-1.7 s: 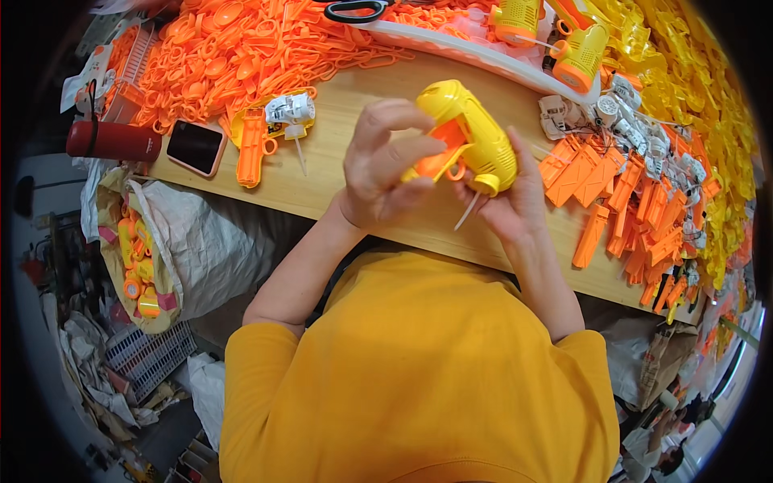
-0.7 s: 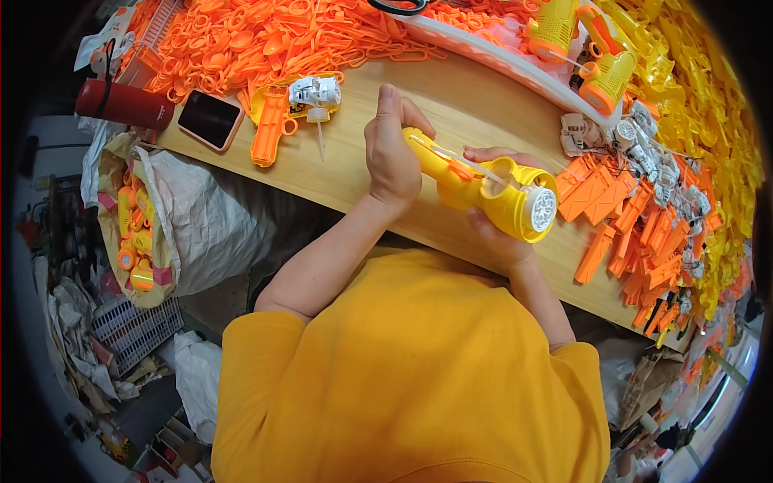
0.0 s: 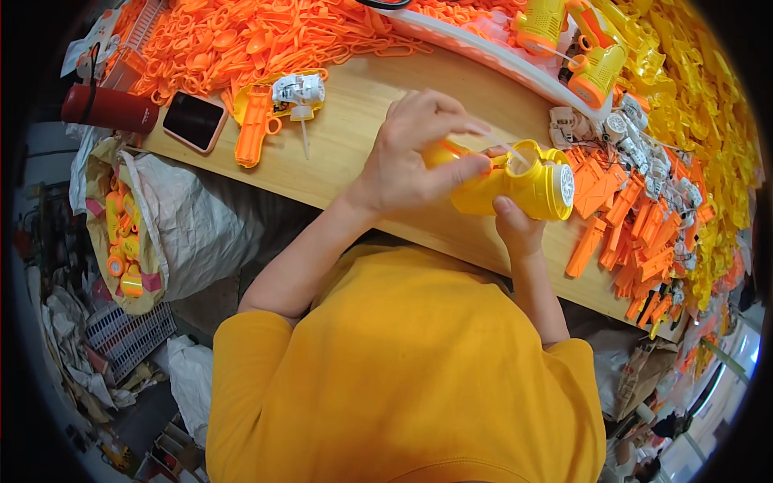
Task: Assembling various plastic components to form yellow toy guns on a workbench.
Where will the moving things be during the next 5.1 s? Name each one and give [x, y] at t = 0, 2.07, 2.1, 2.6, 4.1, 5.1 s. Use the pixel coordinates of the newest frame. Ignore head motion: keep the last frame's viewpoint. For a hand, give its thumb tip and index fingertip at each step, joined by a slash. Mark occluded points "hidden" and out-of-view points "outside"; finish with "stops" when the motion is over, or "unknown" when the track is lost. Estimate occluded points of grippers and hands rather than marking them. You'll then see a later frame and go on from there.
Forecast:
yellow toy gun body: [501, 181] [487, 182] [485, 182] [477, 191] [443, 124] [439, 117]
left hand: [472, 147]/[475, 139] [456, 219]/[460, 177] [458, 220]/[459, 175] [463, 237]/[447, 189] [444, 153]/[431, 135] [430, 148]/[416, 136]
right hand: [497, 201]/[498, 148] [443, 194]/[486, 145] [442, 195]/[485, 143] [437, 201]/[482, 162] [442, 133]/[453, 93] [451, 136]/[448, 91]

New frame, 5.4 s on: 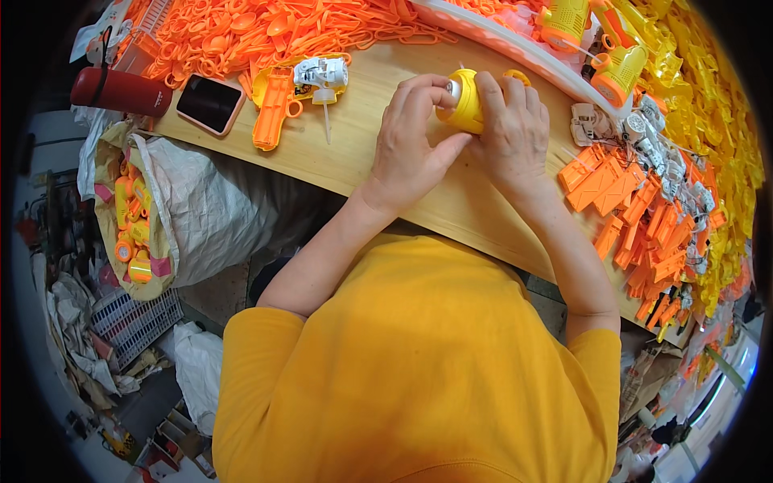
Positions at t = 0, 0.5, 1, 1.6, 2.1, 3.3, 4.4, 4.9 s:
yellow toy gun body: [469, 103] [472, 163] [490, 172] [505, 180] [509, 183] [499, 152] [496, 157] [522, 157]
orange muzzle ring: hidden hidden hidden hidden hidden hidden outside [421, 109]
left hand: [458, 133]/[449, 106] [463, 110]/[470, 95] [410, 112]/[442, 123] [483, 188]/[493, 142] [485, 190]/[498, 142] [397, 89]/[424, 127] outside [419, 99]/[415, 87]
right hand: [474, 124]/[481, 76] [447, 184]/[459, 111] [475, 197]/[494, 128] [474, 201]/[505, 141] [485, 202]/[514, 139] [509, 161]/[518, 118] [502, 142]/[504, 117] [519, 149]/[527, 115]

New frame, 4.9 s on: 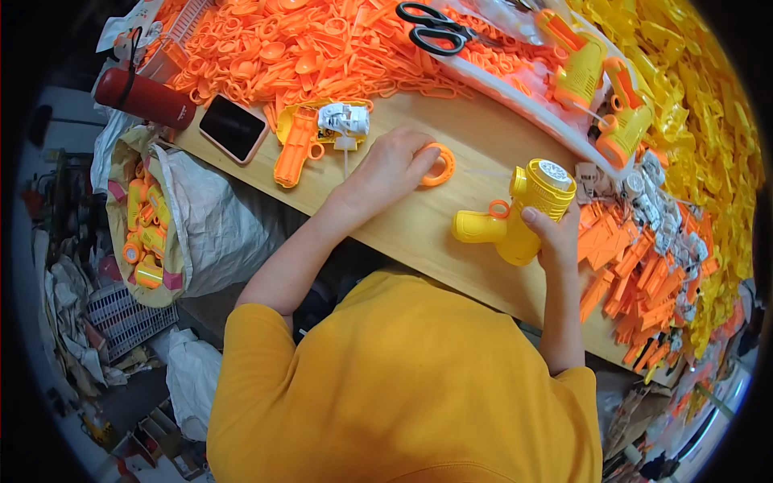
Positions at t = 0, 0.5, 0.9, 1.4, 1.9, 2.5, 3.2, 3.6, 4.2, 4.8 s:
yellow toy gun body: [523, 217] [504, 234] [486, 239] [479, 247] [478, 269] [490, 224] [482, 204] [470, 189] [463, 182] [448, 208]
orange muzzle ring: [436, 164] [471, 152] [470, 199] [460, 227] hidden hidden hidden hidden hidden hidden
orange dome cap: hidden hidden hidden hidden hidden hidden hidden hidden [446, 167] [438, 210]
left hand: [435, 155]/[432, 142] [465, 178]/[478, 137] [463, 220]/[491, 180] [481, 196]/[502, 187] [467, 272]/[520, 234] [485, 222]/[513, 189] [360, 14]/[354, 0] [307, 9]/[311, 3] [475, 98]/[450, 123] [478, 152]/[452, 156]
right hand: [521, 212]/[533, 177] [487, 247]/[497, 196] [465, 255]/[467, 201] [456, 265]/[458, 209] [455, 279]/[452, 236] [457, 250]/[466, 188] [457, 242]/[485, 181] [446, 213]/[474, 161] [426, 191]/[456, 149] [412, 207]/[436, 165]

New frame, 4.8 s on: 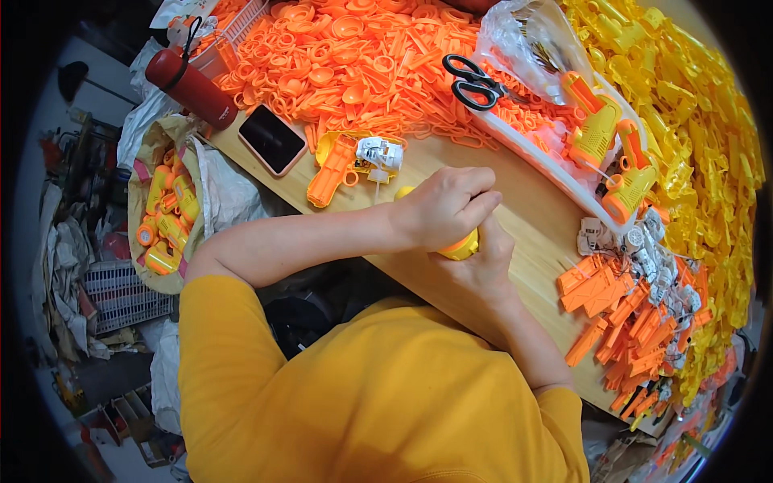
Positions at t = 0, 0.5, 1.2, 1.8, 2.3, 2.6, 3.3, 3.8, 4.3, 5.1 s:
yellow toy gun body: [464, 245] [456, 227] [484, 219] [468, 262] [490, 246] [490, 250] [475, 244] [460, 265] [478, 241] [545, 224]
orange muzzle ring: hidden hidden hidden [451, 315] [470, 297] [468, 293] [490, 295] [483, 303] [485, 299] [513, 261]
orange dome cap: [455, 245] [458, 223] [498, 202] [492, 219] [521, 214] [521, 213] [460, 192] [467, 189] [473, 187] [583, 184]
small orange grip cap: hidden hidden [424, 135] [438, 201] [469, 183] [469, 183] [407, 223] [394, 243] [409, 207] [529, 143]
narrow orange sight piece: hidden hidden hidden hidden hidden hidden [482, 163] [488, 252] [508, 245] hidden
left hand: [497, 198]/[474, 198] [448, 73]/[445, 72] [433, 95]/[427, 116] [455, 173]/[450, 196] [428, 80]/[425, 76] [437, 56]/[428, 48] [474, 153]/[477, 146] [480, 241]/[484, 239] [459, 140]/[467, 123] [436, 109]/[431, 107]
right hand: [432, 240]/[458, 205] [436, 233]/[466, 201] [461, 220]/[490, 192] [471, 244]/[467, 220] [505, 224]/[491, 213] [525, 232]/[495, 218] [515, 220]/[460, 221] [493, 214]/[447, 222] [513, 219]/[472, 206] [584, 225]/[550, 191]

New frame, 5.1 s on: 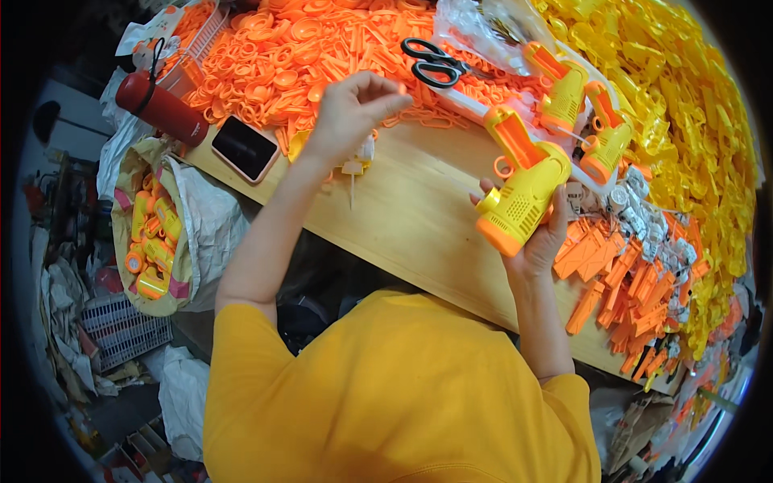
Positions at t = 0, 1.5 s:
yellow toy gun body: [524, 193] [551, 164]
orange muzzle ring: [498, 235] [503, 205]
orange dome cap: [557, 149] [593, 137]
small orange grip cap: [496, 116] [544, 80]
small orange collar ring: [400, 91] [498, 158]
left hand: [399, 95]/[395, 94] [523, 217]/[503, 149]
right hand: [564, 188]/[525, 161] [566, 160]/[562, 137]

